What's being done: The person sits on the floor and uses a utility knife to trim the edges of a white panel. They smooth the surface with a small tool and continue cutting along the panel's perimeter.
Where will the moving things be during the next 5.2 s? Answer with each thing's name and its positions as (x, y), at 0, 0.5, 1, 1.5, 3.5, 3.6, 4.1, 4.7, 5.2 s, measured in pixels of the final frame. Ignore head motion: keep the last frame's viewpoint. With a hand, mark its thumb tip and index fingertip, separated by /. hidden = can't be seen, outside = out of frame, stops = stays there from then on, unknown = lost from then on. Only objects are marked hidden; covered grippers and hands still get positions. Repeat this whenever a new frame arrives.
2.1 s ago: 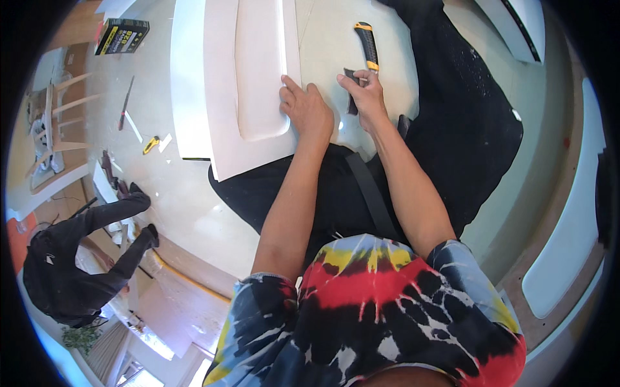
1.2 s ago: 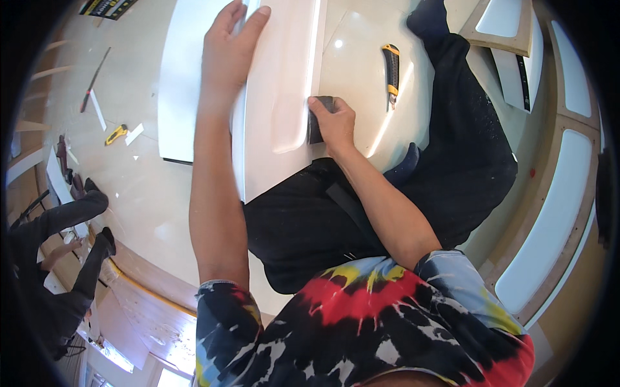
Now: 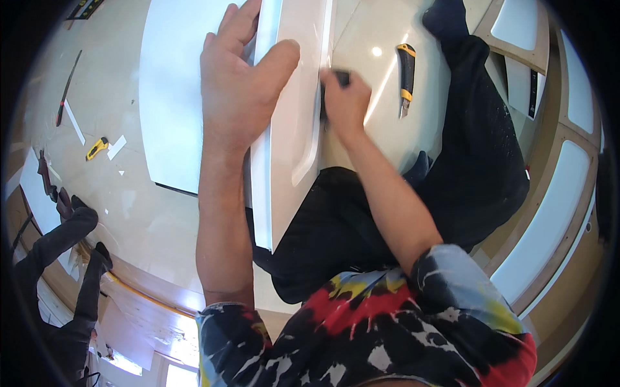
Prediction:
white drawer with recessed front panel: (276, 106) (279, 100) (280, 101) (281, 90) (289, 61) (281, 54) (277, 44) (290, 25) (288, 21)
dark sandpaper piece: (332, 91) (335, 43) (339, 30) (335, 45) (347, 3) (336, 5) (335, 17) (324, 143) (404, 121)
left hand: (300, 47)/outside (294, 45)/outside (293, 47)/outside (289, 57)/(264, 6) (285, 71)/(260, 13) (281, 58)/(260, 6) (271, 55)/(240, 10) (264, 33)/outside (324, 105)/(319, 86)
right hand: (323, 72)/(330, 80) (328, 29)/(335, 39) (329, 18)/(337, 27) (327, 28)/(335, 37) outside outside/(338, 3) outside/(329, 8) (303, 133)/(315, 130) (396, 121)/(395, 118)

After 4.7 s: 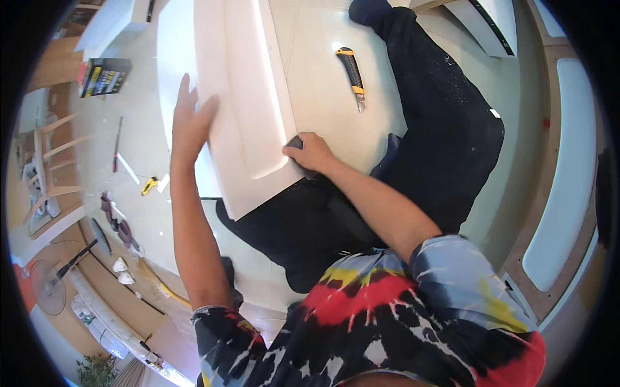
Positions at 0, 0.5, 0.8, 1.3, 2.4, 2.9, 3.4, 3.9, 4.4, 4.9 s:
white drawer with recessed front panel: (237, 82) (232, 82) (232, 82) (232, 82) (208, 96) (187, 130) (170, 179) (185, 173) (166, 173) (150, 177)
dark sandpaper piece: (298, 155) (359, 115) (367, 122) stops
left hand: (210, 101)/(187, 77) (300, 125)/(291, 112) (294, 97)/(290, 87) (248, 214)/(222, 215) (188, 191)/(181, 192) (190, 214)/(199, 203) (207, 246)/(210, 228) (170, 232)/(178, 208) (168, 216)/(171, 193) (198, 217)/(195, 190)
right hand: (285, 151)/(299, 147) (355, 118)/(359, 115) (332, 129)/(334, 127) (296, 123)/(303, 123) (273, 103)/(270, 108) (252, 127)/(273, 104) (244, 234)/(221, 210) (359, 77)/(367, 71) (365, 91)/(355, 79) (325, 77)/(332, 63)

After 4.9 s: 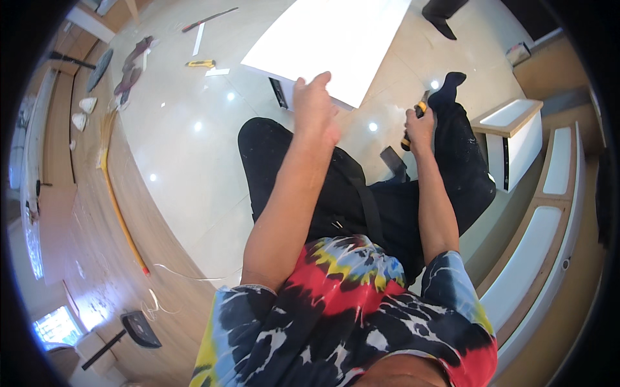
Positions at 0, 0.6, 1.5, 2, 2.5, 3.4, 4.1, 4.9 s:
white drawer with recessed front panel: (329, 34) (332, 28) (331, 34) (347, 47) (348, 28) (342, 10) (353, 16) (302, 47)
black and yellow utility knife: (415, 123) (301, 67) (304, 43) (321, 84) (321, 84) (384, 111) (345, 129) (420, 125)
left hand: (328, 74)/(314, 72) (224, 187)/(212, 188) (222, 192)/(205, 202) (225, 200)/(206, 211) (228, 203)/(211, 210) (279, 61)/(291, 72) (273, 53)/(281, 68) (338, 144)/(339, 153)
right hand: (406, 110)/(413, 108) (304, 81)/(313, 65) (317, 72)/(326, 57) (341, 119)/(336, 80) (326, 112)/(335, 84) (382, 90)/(381, 95) (352, 107)/(356, 114) (417, 102)/(419, 106)

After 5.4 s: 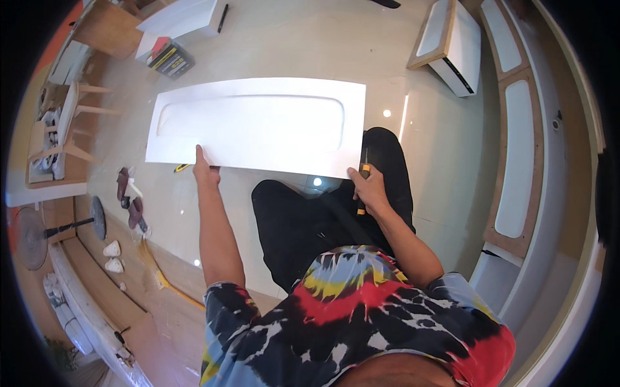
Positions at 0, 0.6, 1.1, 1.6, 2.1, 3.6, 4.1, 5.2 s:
white drawer with recessed front panel: (257, 121) (253, 117) (253, 124) (248, 117) (251, 98) (318, 56) (335, 114) (333, 121)
black and yellow utility knife: (363, 186) (373, 102) (347, 135) (316, 126) (294, 154) (402, 122) (453, 142) (441, 175)
left hand: (198, 147)/(205, 148) (231, 161)/(237, 161) (182, 200)/(172, 205) (185, 200)/(186, 213) (241, 183)/(247, 187) (309, 131)/(301, 133) (399, 209)/(390, 209) (355, 164)/(351, 158)
right hand: (349, 169)/(352, 172) (364, 83)/(369, 88) (344, 111)/(345, 116) (313, 104)/(318, 106) (296, 130)/(299, 130) (380, 106)/(383, 109) (434, 132)/(439, 133) (440, 157)/(435, 162)

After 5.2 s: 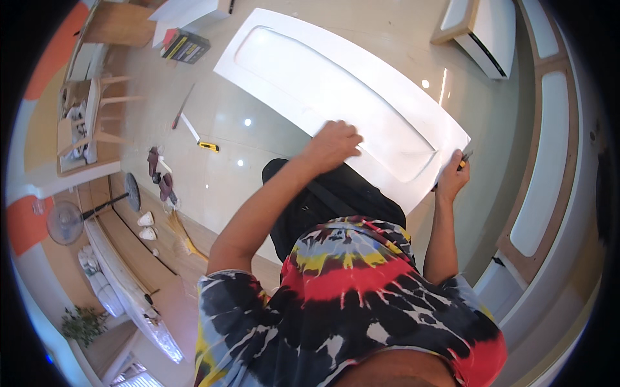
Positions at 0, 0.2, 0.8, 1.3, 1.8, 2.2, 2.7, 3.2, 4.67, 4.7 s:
white drawer with recessed front panel: (344, 102) (343, 107) (339, 113) (345, 100) (351, 93) (345, 107) (334, 131) (296, 95) stops
black and yellow utility knife: (457, 168) (460, 163) (458, 169) (467, 165) (487, 156) (492, 169) (482, 184) (458, 97) (268, 34) (269, 33)
left hand: (357, 154)/(353, 146) (347, 149)/(350, 136) (391, 191)/(393, 182) (288, 92)/(284, 90) (288, 94)/(289, 94) (256, 52)/(263, 50) (259, 70)/(254, 63) (277, 67)/(274, 54) stops
right hand: (457, 149)/(453, 153) (457, 148)/(452, 152) (456, 153)/(450, 158) (464, 151)/(455, 158) (480, 141)/(474, 152) (488, 155)/(483, 165) (481, 169)/(476, 178) (448, 66)/(457, 75) (255, 39)/(267, 34) (255, 37)/(268, 34)

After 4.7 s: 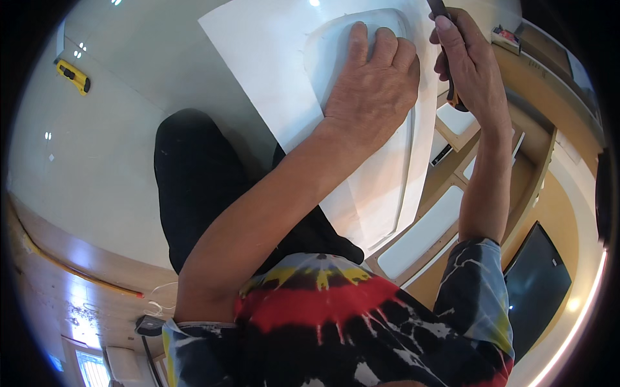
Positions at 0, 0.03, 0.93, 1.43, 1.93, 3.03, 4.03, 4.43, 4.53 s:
black and yellow utility knife: (448, 53) (449, 57) (451, 49) (444, 43) (441, 40) (438, 46) (445, 78) stops
left hand: (390, 78)/(400, 59) (390, 79)/(400, 59) outside outside outside outside/(282, 2) outside/(290, 6) stops
right hand: (429, 20)/(428, 26) (435, 24)/(429, 29) (424, 30)/(425, 21) (419, 26)/(420, 19) (420, 24)/(420, 16) (419, 29)/(429, 40) (420, 35)/(431, 50) stops

